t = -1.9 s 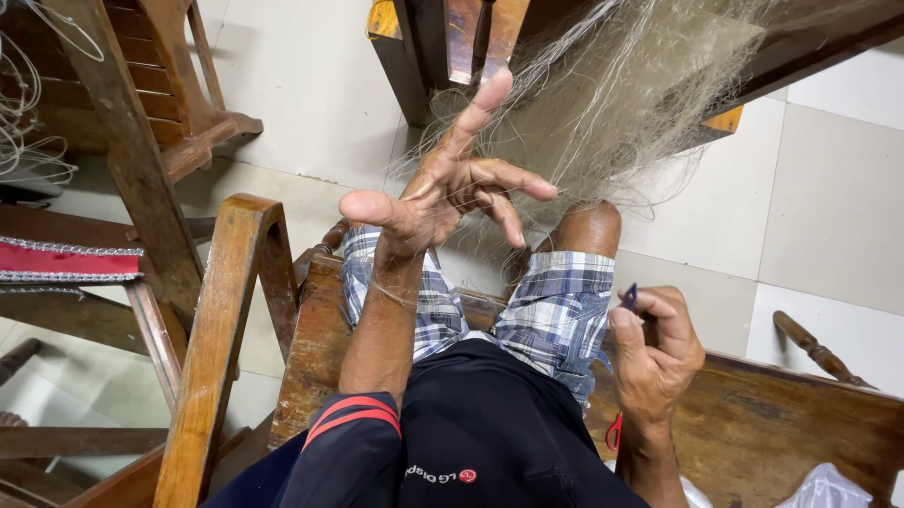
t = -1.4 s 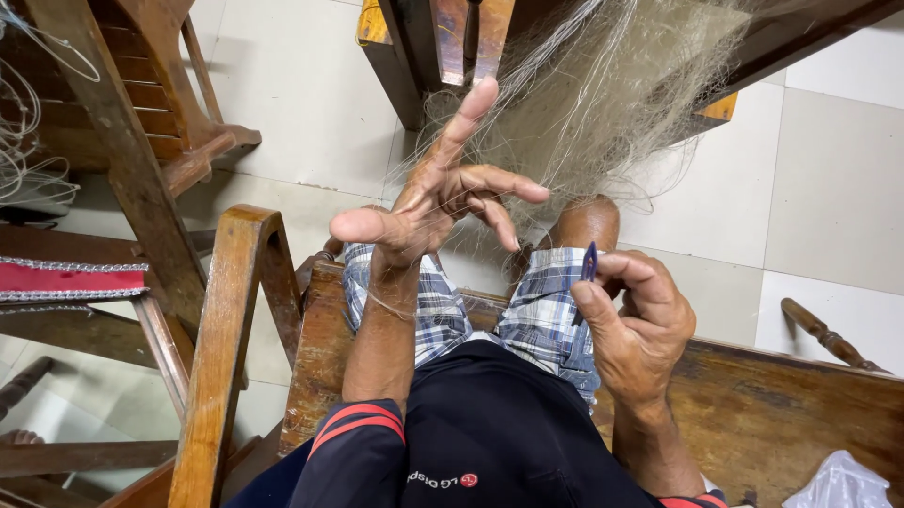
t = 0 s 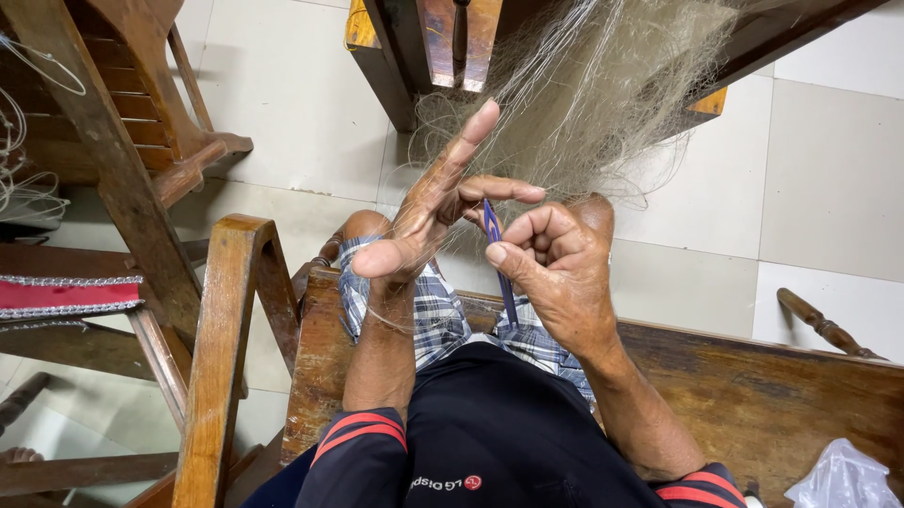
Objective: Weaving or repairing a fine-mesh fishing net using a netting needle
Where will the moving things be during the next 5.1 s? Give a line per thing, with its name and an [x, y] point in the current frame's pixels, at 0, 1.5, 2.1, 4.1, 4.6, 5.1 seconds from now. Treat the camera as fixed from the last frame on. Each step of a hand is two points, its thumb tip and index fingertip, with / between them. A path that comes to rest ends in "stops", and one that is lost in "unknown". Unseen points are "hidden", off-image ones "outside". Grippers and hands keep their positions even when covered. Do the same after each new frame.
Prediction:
blue netting needle: [500, 262] [502, 216] [506, 216] hidden hidden hidden
fine-mesh fishing net: [593, 96] [586, 91] [596, 82] [575, 82] [579, 88] [581, 94]
left hand: [357, 267]/[486, 113] [361, 266]/[490, 118] [366, 262]/[494, 120] [357, 251]/[500, 121] [342, 234]/[484, 108] [335, 241]/[483, 113]
right hand: [492, 248]/[511, 244] [502, 214]/[512, 220] [506, 215]/[513, 221] unknown

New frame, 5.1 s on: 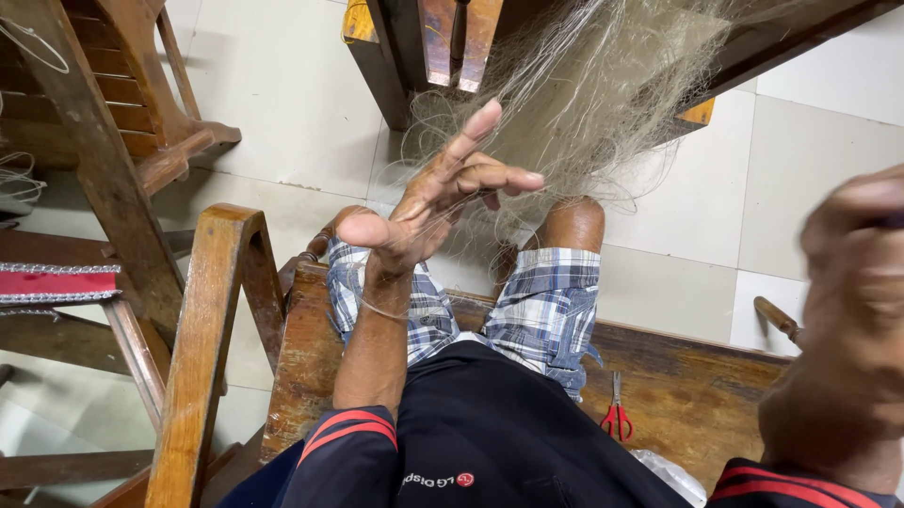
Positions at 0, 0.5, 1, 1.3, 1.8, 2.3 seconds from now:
left hand: [343, 233]/[492, 112] [332, 222]/[492, 111] [342, 216]/[501, 113] [385, 204]/[504, 104] [374, 199]/[494, 103] [377, 196]/[504, 107]
right hand: [828, 205]/[857, 218] [537, 238]/[524, 227] [521, 227]/[525, 224] [514, 221]/[516, 227] [534, 240]/[534, 245] [535, 233]/[536, 233]

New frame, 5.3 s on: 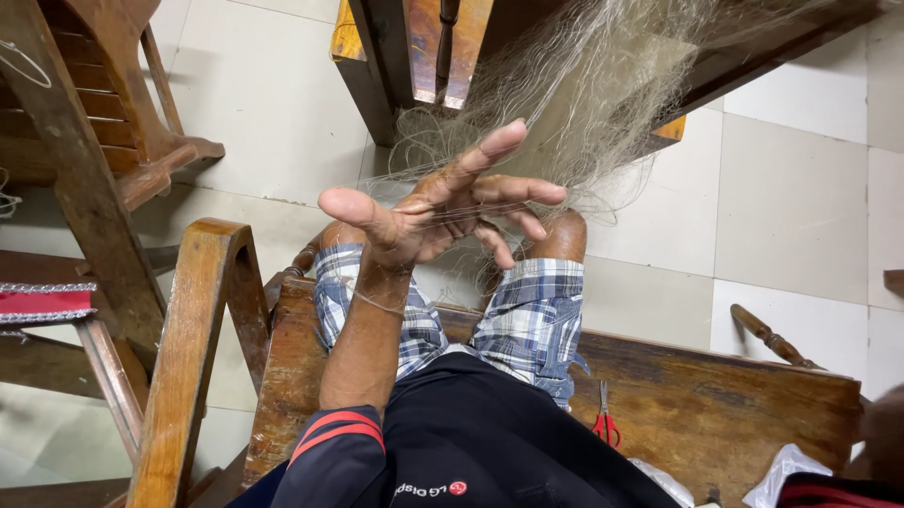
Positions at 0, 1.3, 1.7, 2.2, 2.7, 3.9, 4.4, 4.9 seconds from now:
blue netting needle: hidden [581, 237] [575, 234] [612, 253] [644, 295] hidden hidden hidden
left hand: [329, 203]/[520, 128] [373, 226]/[546, 148] [375, 231]/[546, 157] [362, 214]/[539, 149] [351, 210]/[536, 151] [351, 203]/[535, 155] [354, 198]/[537, 157] [356, 192]/[541, 153]
right hand: [765, 237]/[747, 217] [534, 243]/[544, 235] [532, 234]/[538, 246] [570, 254]/[580, 264] [607, 268]/[616, 282] unknown

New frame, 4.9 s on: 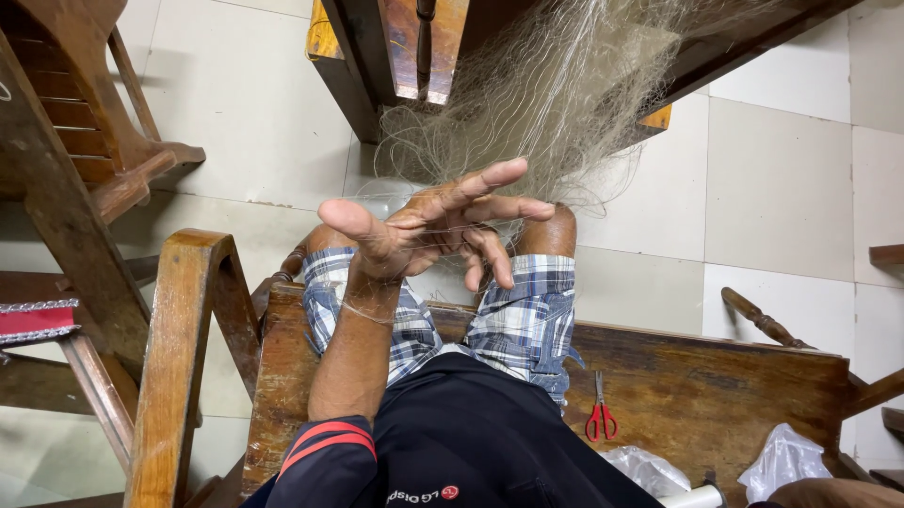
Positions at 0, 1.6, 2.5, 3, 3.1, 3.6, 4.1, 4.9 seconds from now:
blue netting needle: hidden outside [537, 208] [523, 210] [515, 207] [510, 248] [651, 297] [635, 342]
fine-mesh fishing net: [554, 93] [509, 107] [542, 94] [548, 92] [549, 93] [547, 90] [550, 97] [552, 96]
left hand: [327, 215]/[519, 164] [321, 208]/[517, 174] [326, 209]/[521, 178] [330, 212]/[524, 184] [332, 212]/[527, 183] [332, 217]/[519, 178] [329, 216]/[517, 184] [329, 208]/[510, 175]
right hand: [780, 202]/[824, 173] outside [549, 206]/[543, 196] [534, 211]/[535, 196] [528, 209]/[529, 195] [491, 242]/[487, 218] [654, 302]/[631, 229] [609, 344]/[586, 313]

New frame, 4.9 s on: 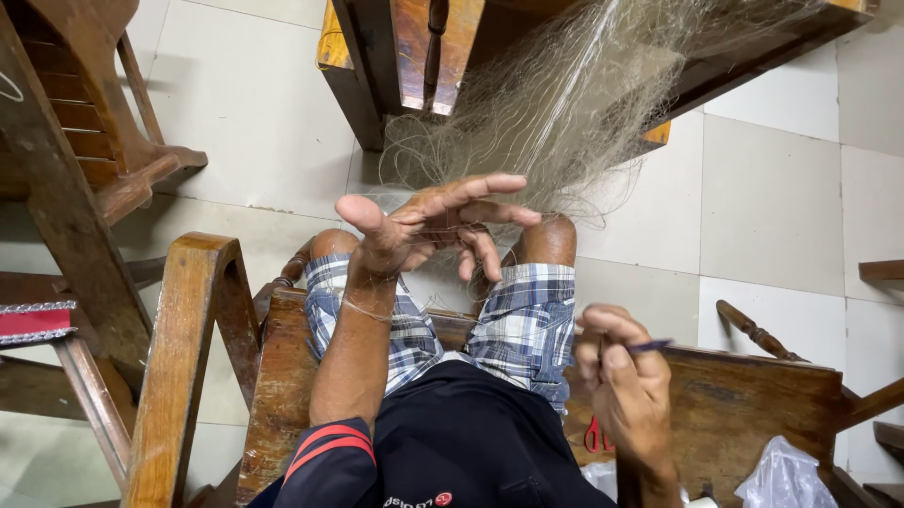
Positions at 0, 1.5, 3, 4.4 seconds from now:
blue netting needle: [638, 349] [592, 417] outside [854, 455]
fine-mesh fishing net: [562, 106] [572, 107] [536, 136] [563, 129]
left hand: [342, 210]/[518, 182] [337, 222]/[501, 146] [328, 244]/[508, 153] [302, 231]/[486, 141]
right hand: [613, 350]/[590, 319] [564, 402]/[552, 405] outside/[738, 507] [816, 441]/[776, 439]

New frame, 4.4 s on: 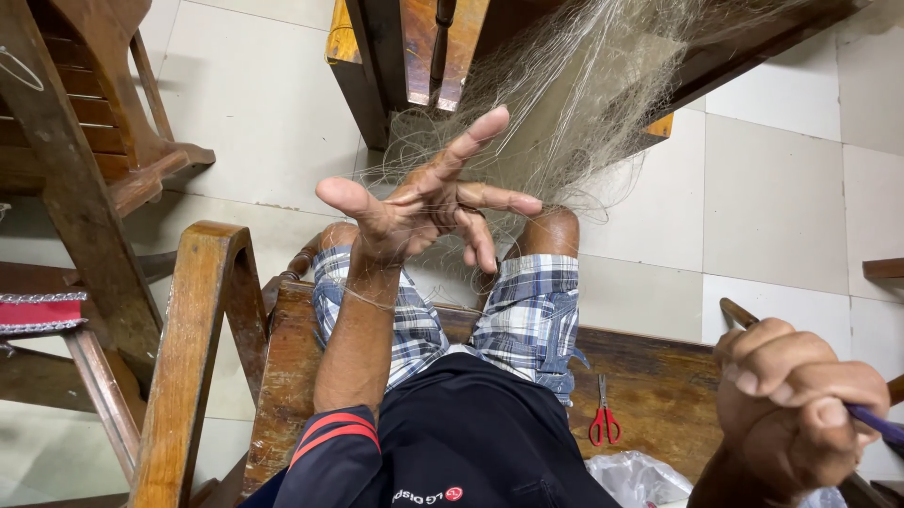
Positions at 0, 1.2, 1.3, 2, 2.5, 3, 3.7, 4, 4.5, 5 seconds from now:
blue netting needle: [864, 416] [831, 360] [812, 341] [778, 244] [595, 141] [528, 108] [522, 140] [516, 163] [561, 186] [669, 189]
fine-mesh fishing net: [576, 102] [586, 95] [587, 94] [595, 92] [595, 79] [592, 53] [579, 41] [589, 39] [596, 51] [595, 67]
left hand: [322, 201]/[499, 119] [314, 200]/[485, 116] [312, 198]/[483, 114] [307, 195]/[481, 106] [306, 204]/[480, 104] [295, 194]/[475, 104] [278, 173]/[466, 94] [277, 169]/[465, 99] [284, 171]/[466, 99] [275, 181]/[461, 101]
right hand: [826, 405]/[786, 406] [795, 347]/[760, 348] [782, 330]/[753, 332] [790, 240]/[783, 224] [611, 133]/[589, 120] [545, 61]/[524, 102] [541, 126]/[527, 114] [507, 188]/[497, 128] [514, 201]/[513, 172] [686, 212]/[663, 167]

